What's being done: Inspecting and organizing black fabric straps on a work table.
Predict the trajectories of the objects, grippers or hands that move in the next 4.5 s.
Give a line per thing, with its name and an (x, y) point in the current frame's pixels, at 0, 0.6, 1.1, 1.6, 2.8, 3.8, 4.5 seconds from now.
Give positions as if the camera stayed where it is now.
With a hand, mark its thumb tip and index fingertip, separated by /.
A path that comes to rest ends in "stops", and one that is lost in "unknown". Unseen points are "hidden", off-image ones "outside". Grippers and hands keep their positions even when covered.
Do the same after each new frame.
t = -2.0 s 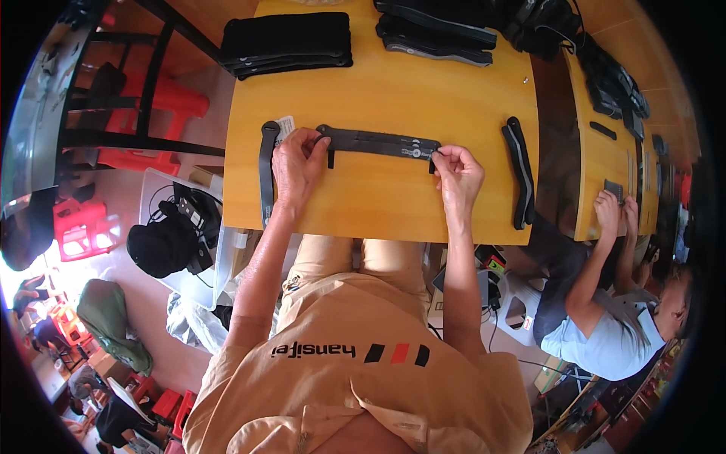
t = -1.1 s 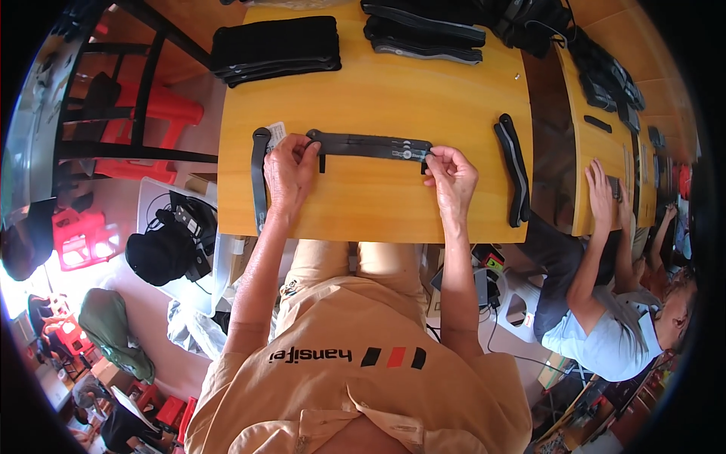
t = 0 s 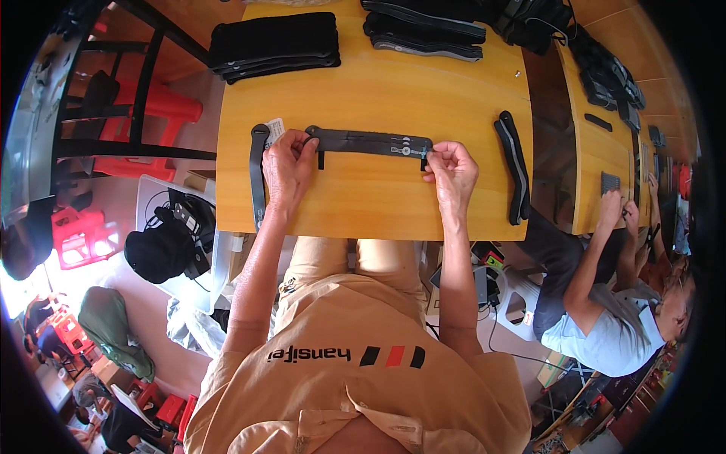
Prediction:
thin bunch of black straps: (256, 173) (256, 173) (256, 173) (256, 173) (256, 173) (265, 161) (280, 196)
left hand: (313, 141)/(307, 142) (315, 141)/(307, 142) (317, 141)/(308, 142) (316, 139)/(306, 140) (386, 181)/(373, 135) (273, 194)/(239, 176) (283, 210)/(298, 206)
right hand: (431, 151)/(434, 148) (431, 151)/(434, 149) (432, 151)/(435, 148) (430, 152)/(432, 148) (393, 172)/(406, 139) (452, 157)/(452, 148) (325, 271)/(319, 256)

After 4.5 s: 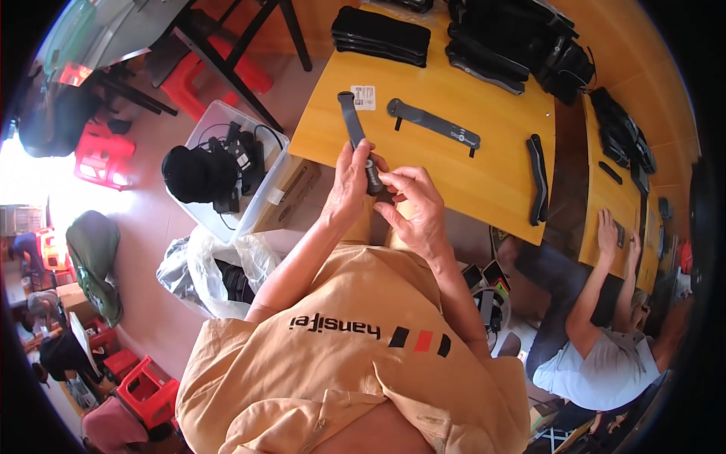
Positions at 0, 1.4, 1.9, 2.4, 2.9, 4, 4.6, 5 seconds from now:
thin bunch of black straps: (357, 138) (384, 130) (382, 133) (377, 130) (380, 129) (377, 147) (385, 170) (384, 164)
left hand: (364, 141)/(372, 147) (414, 184)/(406, 179) (415, 186)/(406, 176) (412, 186)/(407, 171) (407, 191)/(402, 163) (405, 200)/(411, 180) (402, 238)/(418, 213) (405, 215)/(415, 196)
right hand: (385, 198)/(388, 177) (422, 200)/(423, 193) (421, 194)/(423, 187) (420, 195)/(421, 184) (417, 195)/(420, 190) (416, 202)/(419, 196) (423, 198)/(429, 195) (410, 228)/(413, 204)

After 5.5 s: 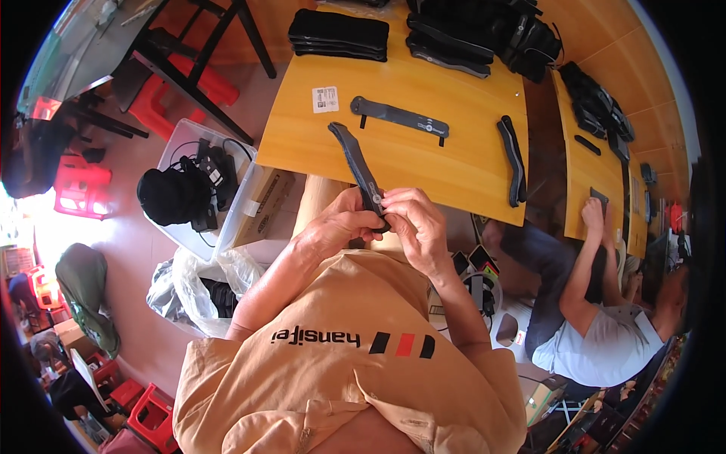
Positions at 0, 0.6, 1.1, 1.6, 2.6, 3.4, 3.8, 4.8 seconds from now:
black strap with white logo: hidden hidden (415, 180) (557, 95) (448, 170) (432, 194) (439, 189) (398, 139)
thin bunch of black straps: (361, 170) (365, 172) (406, 171) (374, 222) (299, 128) (295, 129) (297, 118) (297, 118)
left hand: (379, 220)/(386, 208) (380, 199)/(393, 195) (403, 206)/(407, 215) (339, 255)/(338, 262) (305, 161)/(295, 154) (302, 153)/(291, 153) (416, 190)/(412, 175) (358, 127)/(355, 133)
right hand: (387, 215)/(390, 209) (392, 179)/(390, 182) (435, 155)/(429, 157) (585, 93)/(582, 93) (491, 176)/(494, 160) (470, 193)/(469, 179) (441, 190)/(441, 178) (447, 154)/(447, 157)

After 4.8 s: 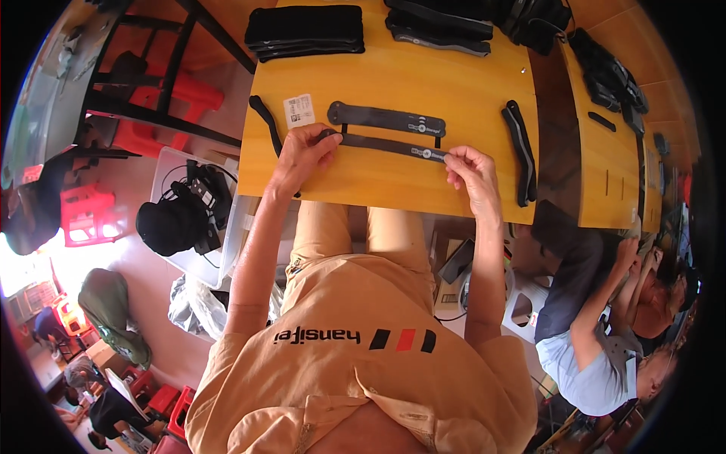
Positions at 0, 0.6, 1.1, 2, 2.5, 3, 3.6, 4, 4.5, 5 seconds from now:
black strap with white logo: (388, 145) (386, 130) (388, 127) (388, 127) stops
left hand: (340, 139)/(339, 144) (339, 124)/(334, 125) (337, 121)/(331, 124) stops
right hand: (446, 157)/(445, 158) (443, 137)/(445, 136) (442, 137)/(444, 136) (442, 135)/(443, 135) (442, 135)/(444, 135) (441, 134)/(443, 134) (442, 133)/(443, 133) (442, 132)/(442, 133) (443, 129)/(443, 132) (458, 142)/(461, 139)

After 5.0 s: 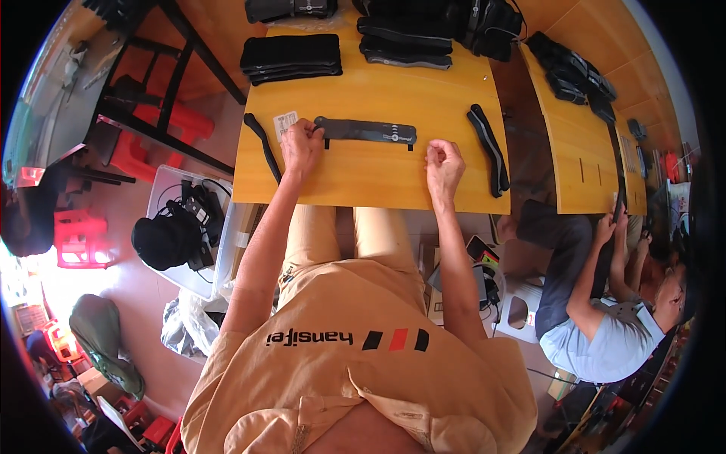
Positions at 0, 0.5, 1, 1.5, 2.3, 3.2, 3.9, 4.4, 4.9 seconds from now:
thin bunch of black straps: (265, 146) (265, 146) (265, 146) (265, 146) (271, 154) (215, 151) (314, 154) (309, 180) (309, 179)
left hand: (322, 130)/(313, 130) (321, 128)/(312, 129) (313, 127)/(304, 125) (377, 160)/(360, 122) (268, 189)/(277, 188) (226, 153)/(226, 152) (326, 183)/(350, 174) (338, 202)/(352, 199) (348, 206)/(355, 205)
right hand: (430, 146)/(432, 144) (403, 151)/(403, 135) (402, 152)/(403, 136) (383, 159)/(385, 132) (293, 193)/(293, 172) (334, 183)/(333, 180) (349, 221)/(350, 204) (368, 220)/(360, 214) (372, 226)/(367, 220)

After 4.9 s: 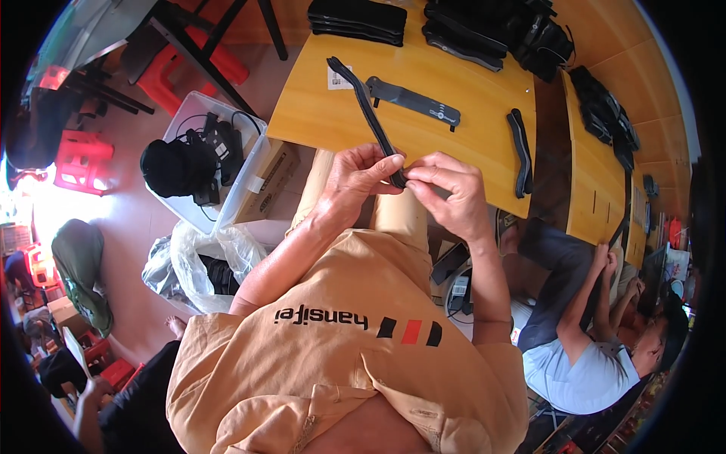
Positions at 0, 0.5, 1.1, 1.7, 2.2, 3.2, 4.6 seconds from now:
thin bunch of black straps: (370, 117) (370, 111) (361, 107) (364, 115) (367, 107) (369, 119) (381, 106)
left hand: (397, 157)/(401, 159) (402, 156)/(405, 154) (402, 165)/(400, 145) (402, 172)/(401, 148) (399, 171)/(398, 143) (403, 179)/(401, 149) (375, 166)/(381, 180)
right hand: (416, 182)/(413, 173) (414, 183)/(413, 170) (416, 176)/(411, 157) (413, 164)/(409, 151) (414, 170)/(410, 159) (419, 182)/(408, 164) (390, 168)/(394, 162)

